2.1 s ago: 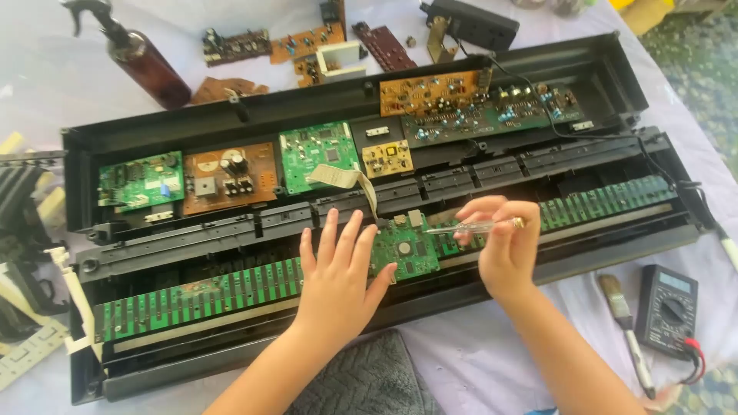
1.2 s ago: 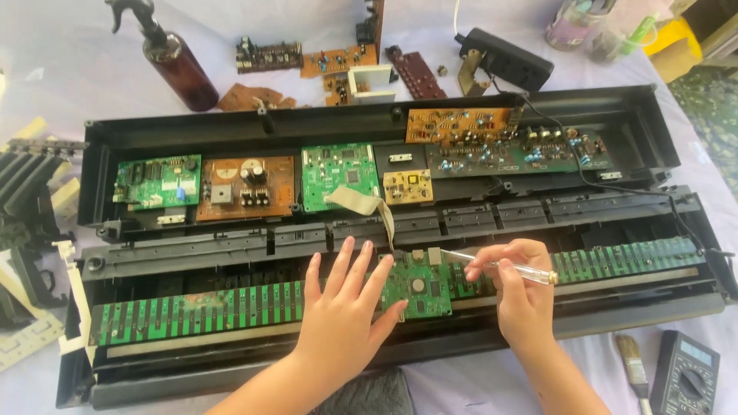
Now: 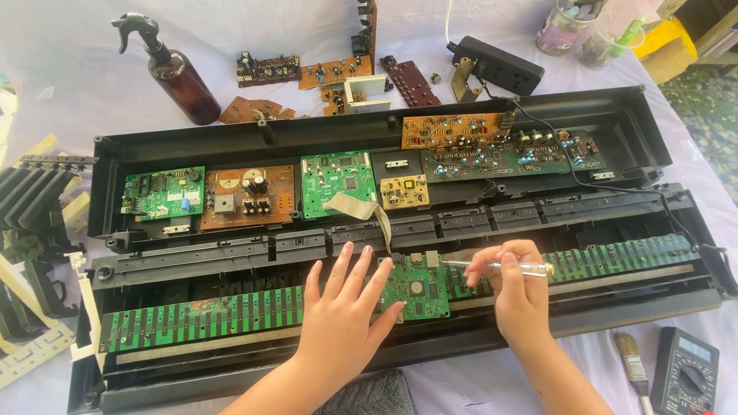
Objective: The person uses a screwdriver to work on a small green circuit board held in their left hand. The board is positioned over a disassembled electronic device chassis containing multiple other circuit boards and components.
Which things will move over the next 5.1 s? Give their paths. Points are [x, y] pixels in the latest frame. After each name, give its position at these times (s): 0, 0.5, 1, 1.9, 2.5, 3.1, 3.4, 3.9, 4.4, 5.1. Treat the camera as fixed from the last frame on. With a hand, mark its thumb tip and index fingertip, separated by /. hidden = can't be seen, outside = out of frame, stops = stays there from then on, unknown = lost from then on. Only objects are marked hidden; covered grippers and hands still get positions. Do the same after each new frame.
clear-handled tester screwdriver: [497, 266] [488, 277] [492, 277] [486, 301] [486, 301] [481, 296] [485, 298] [485, 296] [483, 298] [483, 303]
left hand: [401, 303]/[389, 264] [403, 303]/[388, 265] [386, 302]/[388, 269] stops
right hand: [507, 255]/[498, 261] [490, 272]/[485, 269] [477, 269]/[480, 265] [474, 297]/[471, 288] [479, 295]/[465, 293] [469, 294]/[468, 292] [471, 294]/[473, 289] [489, 299]/[476, 287] [470, 298]/[469, 288] [467, 300]/[463, 290]

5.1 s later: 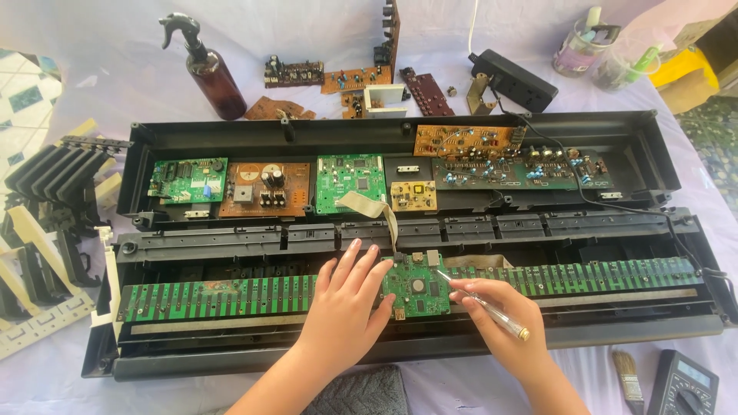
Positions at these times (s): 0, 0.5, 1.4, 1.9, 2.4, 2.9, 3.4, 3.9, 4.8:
right hand: [468, 301]/[465, 291] [465, 306]/[468, 299] [485, 289]/[492, 287] [485, 289]/[490, 285] [481, 297]/[478, 297] [483, 299]/[470, 296] [475, 307]/[465, 303] stops

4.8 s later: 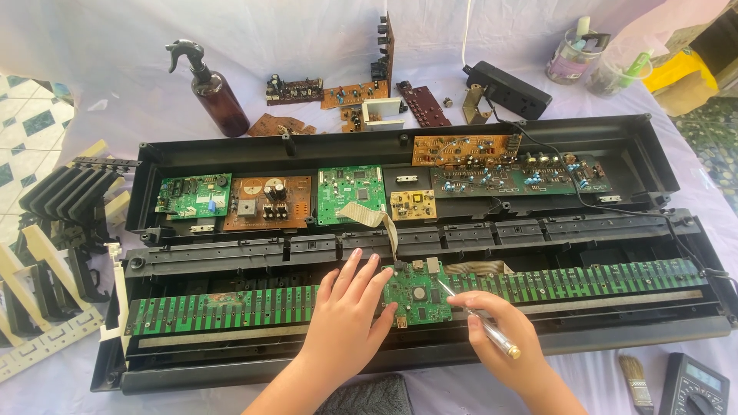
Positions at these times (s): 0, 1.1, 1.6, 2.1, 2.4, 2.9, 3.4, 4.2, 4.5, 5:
clear-handled tester screwdriver: [477, 318] [483, 318] [483, 313] [484, 312] [487, 315] [482, 314] [478, 317] [480, 308] [485, 303] [485, 305]
right hand: [474, 317]/[466, 304] [481, 317]/[470, 313] [480, 311]/[470, 306] [482, 308]/[468, 307] [487, 310]/[474, 314] [478, 310]/[467, 307] [464, 320]/[454, 313] [477, 318]/[457, 299] [485, 321]/[463, 293] [483, 311]/[463, 298]

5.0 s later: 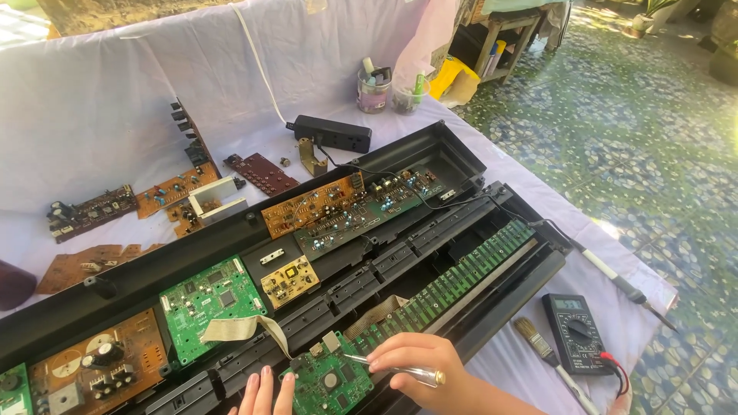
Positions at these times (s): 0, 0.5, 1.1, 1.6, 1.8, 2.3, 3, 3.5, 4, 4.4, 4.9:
left hand: [297, 391]/[288, 372] [311, 407]/[288, 374] [314, 406]/[291, 373] [313, 407]/[292, 373] [313, 410]/[293, 374] [309, 410]/[292, 373] stops
right hand: [394, 380]/[373, 369] [391, 389]/[371, 373] [395, 384]/[372, 371] [394, 382]/[372, 369] [392, 384]/[373, 375] [389, 381]/[371, 376] [392, 370]/[379, 376] [397, 371]/[382, 376] [392, 369]/[380, 385] [400, 360]/[388, 386] [406, 360]/[393, 386]

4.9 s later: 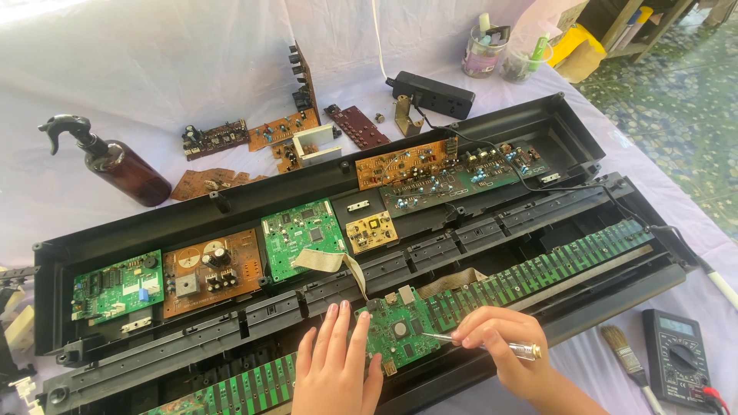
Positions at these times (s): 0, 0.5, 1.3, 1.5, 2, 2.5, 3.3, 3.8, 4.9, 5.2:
clear-handled tester screwdriver: [482, 344] [481, 339] [476, 327] [474, 324] [479, 319] [485, 325] [481, 329] [481, 339] [479, 346] [478, 344]
right hand: [486, 328]/[465, 350] [482, 323]/[465, 347] [472, 320]/[464, 329] [464, 314]/[454, 324] [478, 300]/[463, 318] [483, 304]/[471, 330] [486, 312]/[470, 334] [480, 328]/[468, 345] [476, 344]/[464, 353] [472, 338]/[462, 350]

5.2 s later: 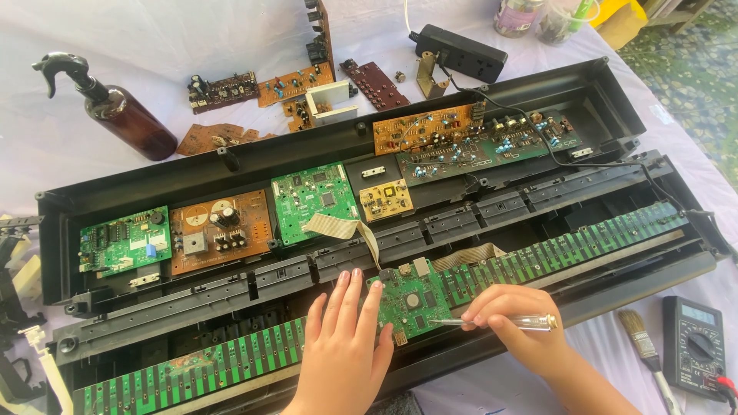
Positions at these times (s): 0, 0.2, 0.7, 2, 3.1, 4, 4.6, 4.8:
clear-handled tester screwdriver: [496, 323] [493, 319] [497, 316] [498, 309] [500, 308] stops
right hand: [490, 316]/[477, 327] [493, 311]/[479, 323] [499, 308]/[482, 323] [504, 305]/[484, 313] [511, 289]/[487, 314] [522, 288]/[493, 309] [526, 295]/[495, 314] [520, 292]/[492, 311]

